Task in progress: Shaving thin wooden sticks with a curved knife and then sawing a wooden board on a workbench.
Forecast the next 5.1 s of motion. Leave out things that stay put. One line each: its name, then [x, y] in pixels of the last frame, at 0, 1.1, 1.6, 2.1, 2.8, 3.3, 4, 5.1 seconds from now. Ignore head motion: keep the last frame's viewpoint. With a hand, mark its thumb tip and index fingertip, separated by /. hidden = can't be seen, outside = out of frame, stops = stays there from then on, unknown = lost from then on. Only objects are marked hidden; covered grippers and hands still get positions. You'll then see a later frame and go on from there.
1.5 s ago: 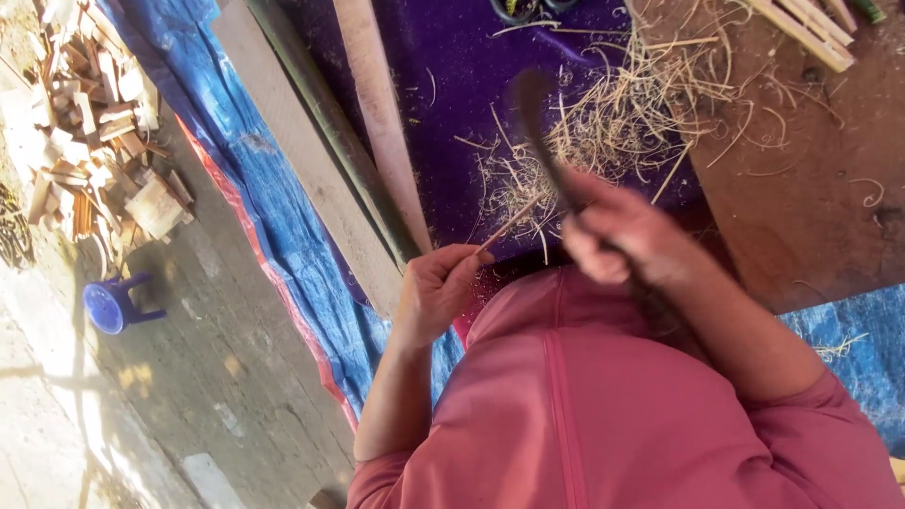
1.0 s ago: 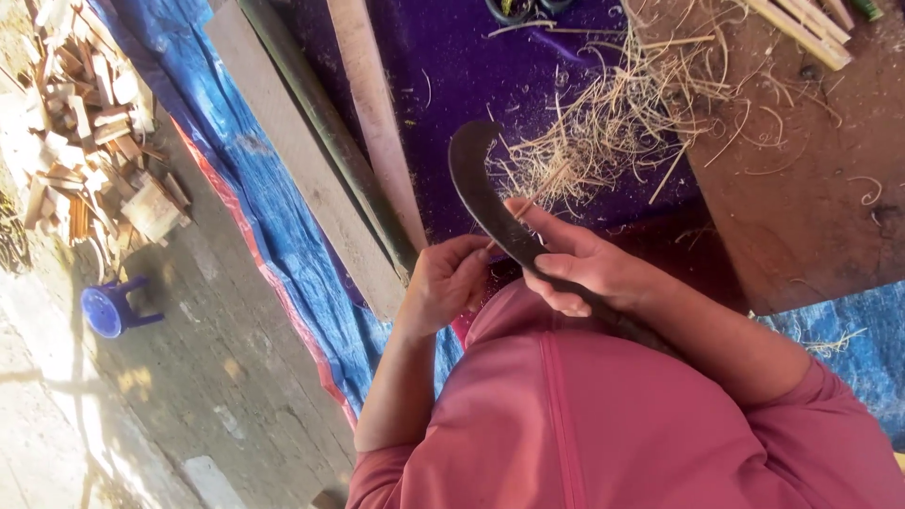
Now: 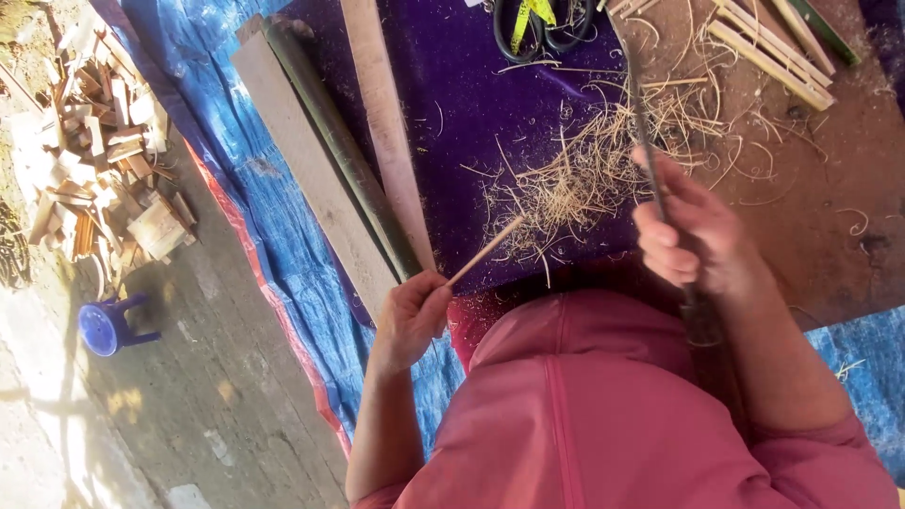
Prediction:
curved knife with wooden handle: [672, 233] [574, 277] [631, 250] [603, 251] [549, 285] [540, 300] [552, 287] [590, 283]
thin shaved stick: [484, 252] [542, 225] [512, 233] [525, 259] [534, 224] [541, 225] [535, 246] [527, 222]
left hand: [447, 291]/[449, 312] [509, 277]/[508, 303] [484, 282]/[488, 302] [487, 298]/[486, 312] [506, 274]/[495, 306] [513, 278]/[497, 300] [506, 292]/[496, 309] [546, 253]/[563, 280]
right hand: [663, 209]/[637, 158] [578, 274]/[539, 211] [634, 224]/[603, 167] [598, 234]/[568, 190] [557, 279]/[521, 235] [539, 293]/[500, 243] [558, 281]/[526, 246] [589, 274]/[554, 234]

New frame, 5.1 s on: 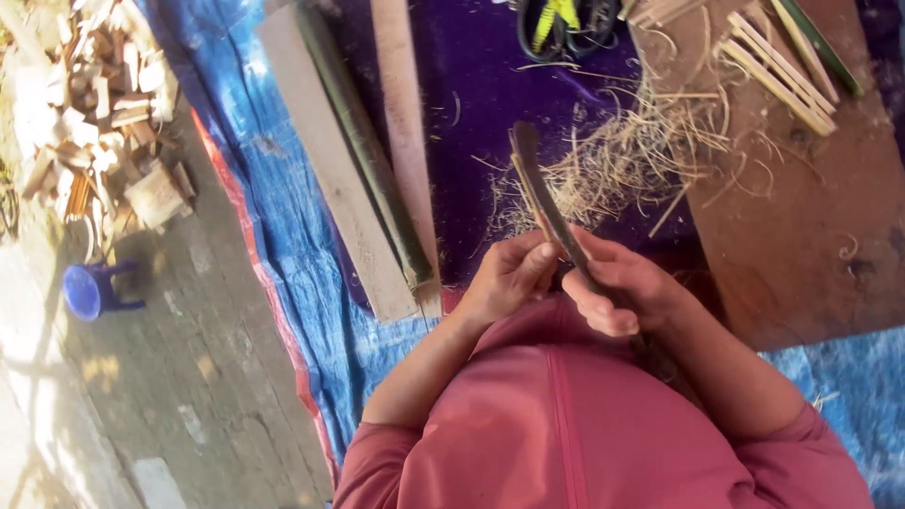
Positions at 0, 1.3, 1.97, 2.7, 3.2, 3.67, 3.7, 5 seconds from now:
curved knife with wooden handle: [591, 276] [664, 259] [689, 233] [693, 244] [668, 222] [864, 224] [904, 228] [544, 299]
left hand: [551, 243]/[564, 272] [564, 279]/[567, 262] [558, 312]/[570, 290] [563, 320]/[572, 295] [579, 323]/[599, 308] [635, 197]/[666, 151] [655, 194]/[694, 144] [501, 241]/[504, 278]
right hand: [590, 268]/[560, 224] [664, 238]/[633, 181] [694, 221]/[673, 158] [702, 200]/[672, 153] [673, 189]/[645, 146] [869, 233]/[843, 135] outside/[895, 129] [544, 281]/[513, 214]

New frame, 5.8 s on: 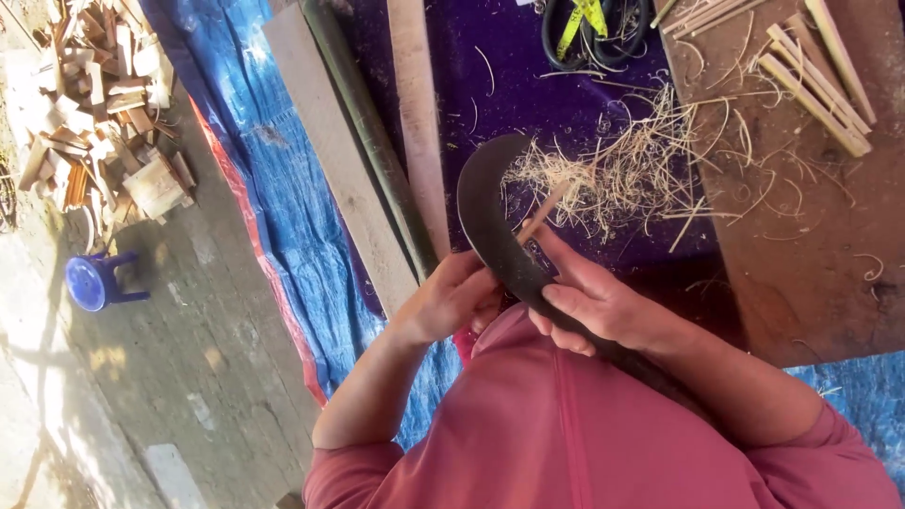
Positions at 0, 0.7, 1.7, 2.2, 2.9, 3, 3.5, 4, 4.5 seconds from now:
curved knife with wooden handle: [549, 303] [640, 259] [450, 319] [415, 332] [462, 320] [473, 323] [501, 337] [508, 337] [468, 328]
flat bamboo stick: [534, 222] [465, 256] [396, 324] [372, 349] [385, 319] [394, 320] [422, 331] [443, 326] [407, 319]
bunch of wood shavings: [608, 173] [608, 173] [573, 170] [510, 156] outside outside [767, 366] stops
left hand: [497, 268]/[507, 288] [441, 291]/[467, 305] [423, 337]/[439, 341] [399, 357]/[416, 358] [421, 332]/[440, 329] [431, 331]/[445, 331] [451, 344]/[469, 341] [467, 344]/[484, 338] [428, 339]/[447, 326]
right hand: [547, 288]/[519, 218] [637, 227]/[632, 157] [569, 184]/[593, 131] [488, 156]/[490, 158] unknown

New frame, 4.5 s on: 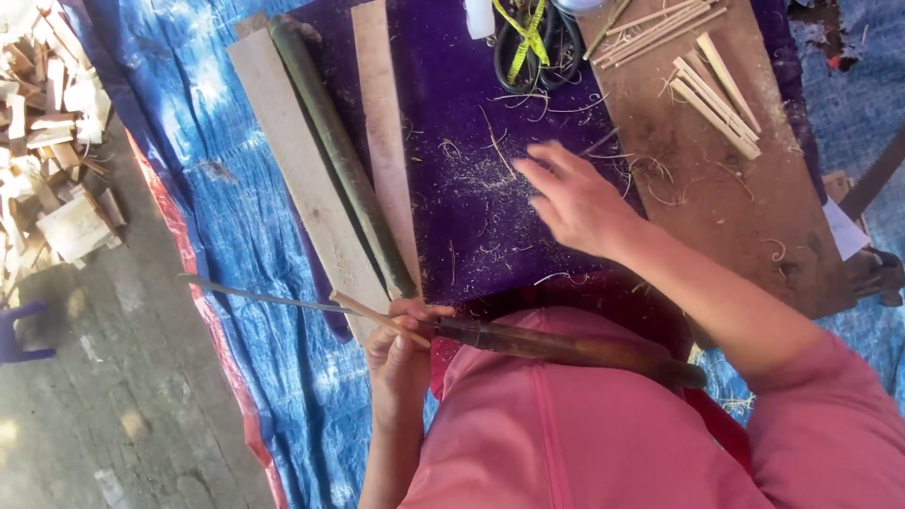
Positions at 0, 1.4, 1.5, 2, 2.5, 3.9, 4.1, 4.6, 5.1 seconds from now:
curved knife with wooden handle: [441, 325] [478, 313] [482, 311] [477, 314] [470, 319] [445, 349] [452, 350] [522, 323] [573, 300]
flat bamboo stick: [380, 320] [440, 291] [445, 288] [438, 295] [429, 302] [400, 345] [408, 348] [498, 297] [583, 266]
green-backed bamboo strip: hidden [694, 137] [694, 137] [685, 118] [703, 128] stops
left hand: [403, 339]/[420, 325] [438, 317]/[451, 307] [442, 315]/[456, 306] [437, 322]/[448, 311] [435, 327]/[444, 316] [420, 368]/[434, 346] [426, 370]/[438, 350] [487, 322]/[501, 305] [563, 291]/[573, 282]
right hand: [529, 196]/[508, 162] [759, 206]/[737, 191] [727, 205]/[711, 189] [739, 129]/[739, 138] [566, 219]/[592, 161] [455, 287]/[440, 262] [509, 233]/[518, 239] [865, 263]/[879, 222] [589, 309]/[551, 250]

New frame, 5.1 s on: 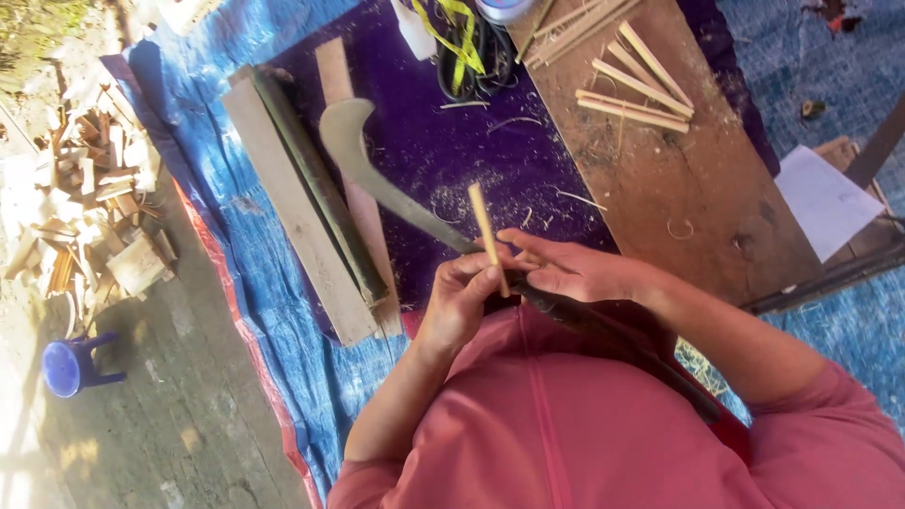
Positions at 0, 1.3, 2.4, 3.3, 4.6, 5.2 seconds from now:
curved knife with wooden handle: [516, 280] [577, 228] [594, 195] [594, 224] [682, 208] [848, 197]
flat bamboo stick: [489, 240] [469, 199] [600, 159] [600, 159] [600, 159] hidden
wide pale wooden plank: [294, 215] [294, 215] [294, 215] [250, 208] [380, 145] [380, 145]
brown wooden board with saw marks: hidden hidden hidden [282, 201] [189, 206] [567, 163]
left hand: [502, 271]/[515, 264] [453, 229]/[479, 237] [337, 249]/[294, 233] [316, 265]/[269, 227] [275, 314]/[218, 283] [497, 202]/[501, 156]
right hand: [528, 286]/[496, 236] [576, 214]/[554, 211] [607, 204]/[573, 184] [600, 221]/[574, 192] [698, 197]/[664, 169] [875, 175]/[849, 133]

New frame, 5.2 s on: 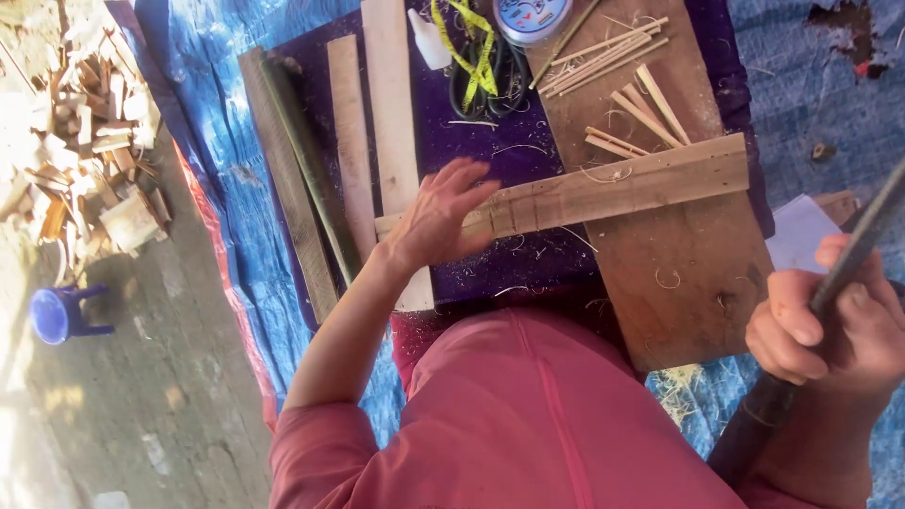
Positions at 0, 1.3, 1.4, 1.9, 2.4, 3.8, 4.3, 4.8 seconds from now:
curved knife with wooden handle: [817, 311] [737, 326] [667, 317] [581, 294] [566, 278] [541, 270] [547, 267] [554, 270]
thin rounded stick: [608, 66] [585, 105] [544, 168] [452, 244] stops
left hand: [492, 229]/[501, 186] [538, 135]/[558, 126] [498, 202]/[520, 188] [459, 266]/[466, 283] [464, 272]/[466, 291] [464, 252]/[467, 265] [453, 253]/[454, 271] [458, 251]/[459, 267]
right hand: [847, 293]/[829, 252] [746, 300]/[711, 226] [666, 286]/[638, 200] [593, 283]/[569, 242] [574, 266]/[548, 237] [544, 249]/[523, 228] [549, 247]/[529, 220] [552, 246]/[532, 220]

